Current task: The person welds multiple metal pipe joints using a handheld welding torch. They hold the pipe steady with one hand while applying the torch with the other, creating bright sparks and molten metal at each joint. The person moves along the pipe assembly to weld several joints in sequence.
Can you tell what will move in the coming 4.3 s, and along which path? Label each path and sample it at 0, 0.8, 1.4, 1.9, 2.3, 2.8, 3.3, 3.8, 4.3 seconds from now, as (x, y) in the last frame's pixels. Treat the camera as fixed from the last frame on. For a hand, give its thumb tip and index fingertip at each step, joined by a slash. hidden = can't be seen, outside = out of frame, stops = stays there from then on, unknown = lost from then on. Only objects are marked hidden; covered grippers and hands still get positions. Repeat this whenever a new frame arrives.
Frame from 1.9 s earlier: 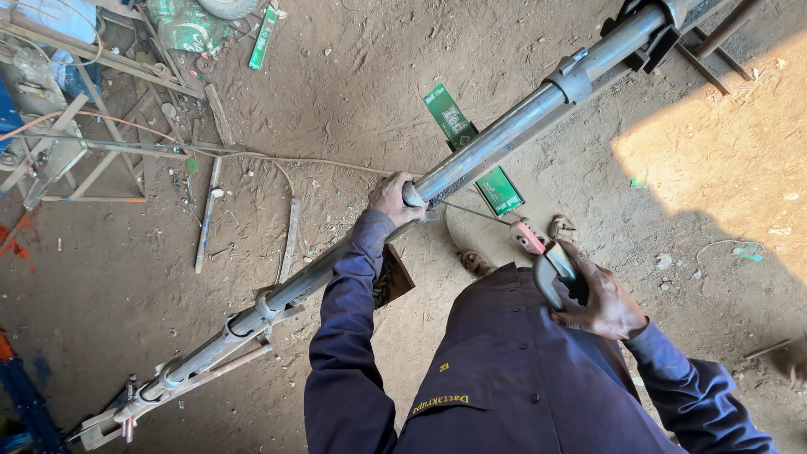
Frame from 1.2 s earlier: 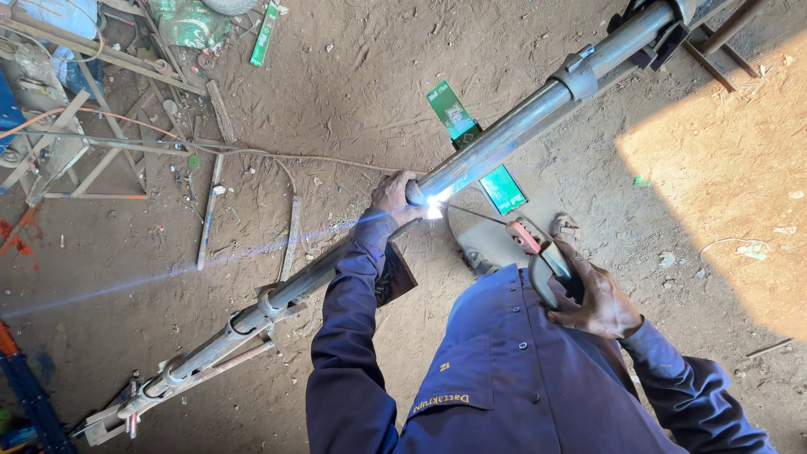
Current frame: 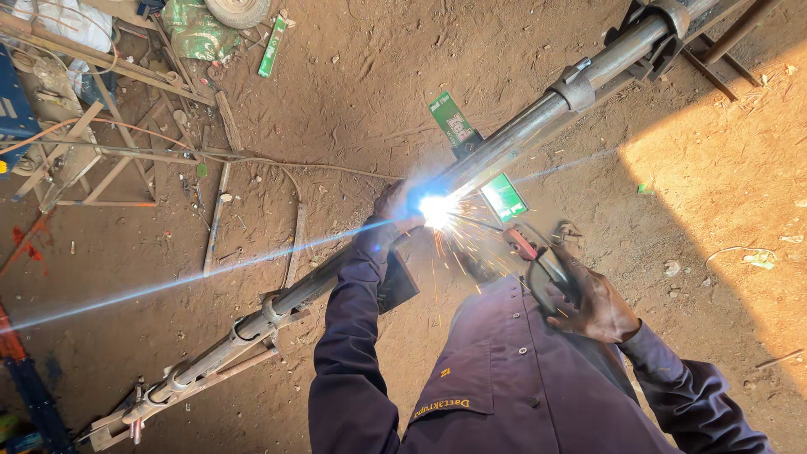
welding electrode holder with pink tip: (541, 265) (580, 258) (600, 245) (579, 232) (556, 243) (527, 257) (522, 260) (516, 264) (513, 264)
left hand: (423, 217)/(418, 179) (426, 221)/(412, 187) (407, 224)/(378, 198) (371, 277)/(336, 265) (347, 271)/(322, 256) (354, 275)/(332, 252) stops
right hand: (549, 321)/(558, 242) (587, 323)/(596, 238) (615, 304)/(611, 218) (590, 292)/(589, 210) (562, 304)/(571, 222) (533, 313)/(544, 235) (527, 314)/(540, 235) (520, 317)/(533, 237) (517, 316)/(529, 236)

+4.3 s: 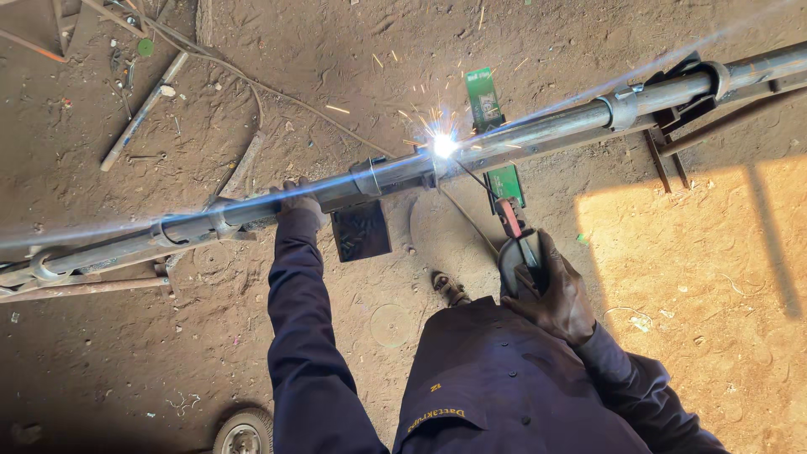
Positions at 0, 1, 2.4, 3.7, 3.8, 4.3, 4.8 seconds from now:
welding electrode holder with pink tip: (521, 250) (518, 249) (516, 248) (593, 141) (593, 121) (563, 94) (555, 101)
left hand: (325, 213)/(303, 183) (327, 216)/(304, 182) (323, 216)/(304, 184) (320, 217)/(295, 193) (336, 223)/(312, 199) (451, 324)/(431, 317) (507, 323)/(487, 320)
right hand: (504, 301)/(549, 227) (503, 301)/(546, 227) (503, 300)/(543, 225) (611, 198)/(599, 114) (620, 173)/(598, 95) (592, 109)/(546, 90) (583, 113)/(539, 97)

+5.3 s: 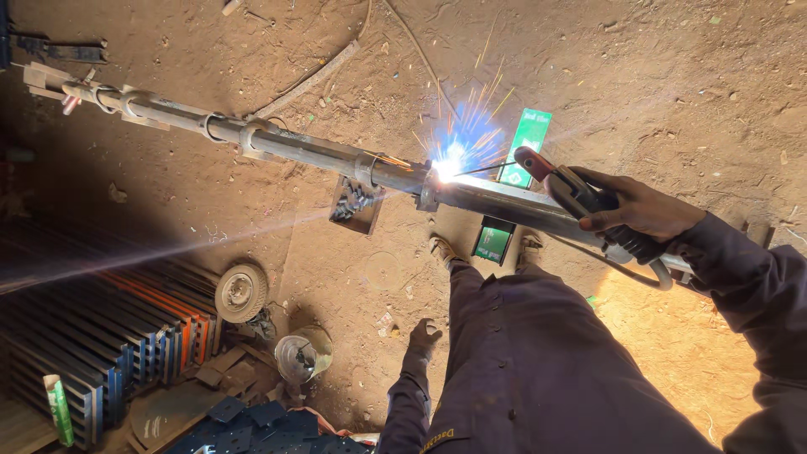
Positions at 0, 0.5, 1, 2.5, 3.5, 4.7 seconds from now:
welding electrode holder with pink tip: (570, 192) (571, 194) (590, 198) (511, 285) (521, 296) (522, 295)
left hand: (448, 326)/(436, 313) (448, 326)/(438, 312) (430, 308)/(420, 297) (379, 207)/(380, 197) (407, 148)/(406, 141) (410, 154)/(414, 151)
right hand: (580, 228)/(564, 178) (580, 228)/(566, 179) (582, 248)/(596, 168) (470, 313)/(538, 281) (477, 323)/(545, 297) (478, 322)/(547, 293)

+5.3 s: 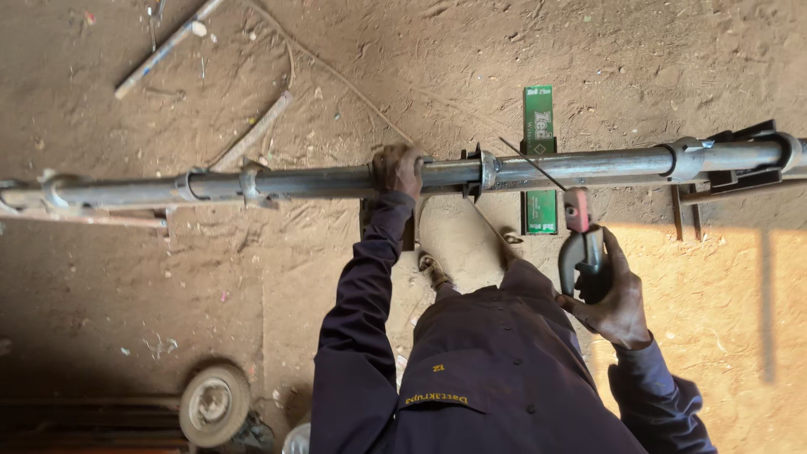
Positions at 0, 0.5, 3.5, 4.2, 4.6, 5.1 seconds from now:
welding electrode holder with pink tip: (584, 247) (538, 213) (519, 211) stops
left hand: (421, 159)/(422, 150) (395, 273)/(392, 269) unknown
right hand: (557, 298)/(606, 229) (545, 267)/(551, 184) (527, 260)/(527, 183) stops

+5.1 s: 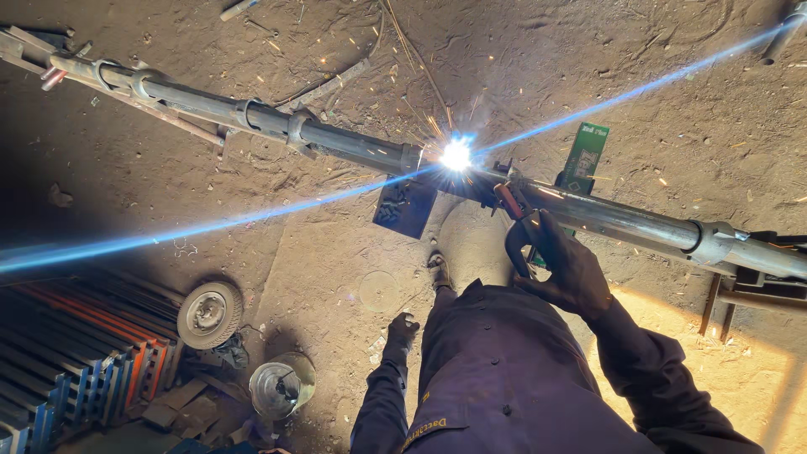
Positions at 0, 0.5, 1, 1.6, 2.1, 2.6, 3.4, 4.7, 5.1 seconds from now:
welding electrode holder with pink tip: (526, 233) (526, 233) (527, 231) (528, 232) (529, 231) (535, 227) (580, 273) (488, 257) (406, 280)
left hand: (423, 317)/(415, 310) (424, 317)/(416, 309) (425, 316)/(416, 309) (425, 316)/(417, 308) (426, 316)/(418, 308) (422, 313)/(416, 306) (402, 189)/(399, 159) (325, 155)/(323, 121) (323, 158)/(339, 129)
right hand: (517, 282)/(543, 209) (518, 282)/(545, 207) (519, 281)/(545, 208) (520, 281)/(546, 207) (519, 280)/(547, 206) (523, 275)/(557, 205) (555, 306)/(563, 290) (463, 284)/(470, 280) (382, 303)/(393, 294)

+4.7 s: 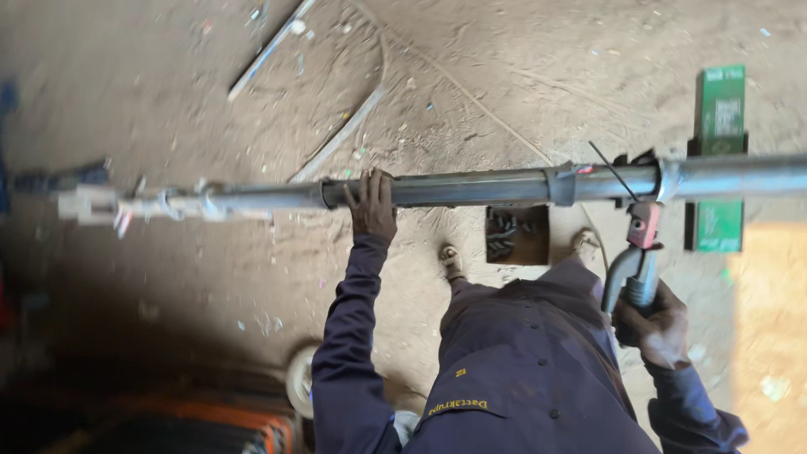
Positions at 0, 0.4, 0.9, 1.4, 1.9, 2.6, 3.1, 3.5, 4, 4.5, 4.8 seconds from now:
welding electrode holder with pink tip: (637, 262) (543, 315) (504, 313) (463, 301) (425, 298) (423, 291) (422, 288) stops
right hand: (618, 302)/(622, 295) (527, 349)/(535, 335) (498, 346)/(510, 326) (434, 344)/(485, 309) (389, 334)/(441, 306) (391, 329)/(445, 299) (390, 326)/(442, 294) stops

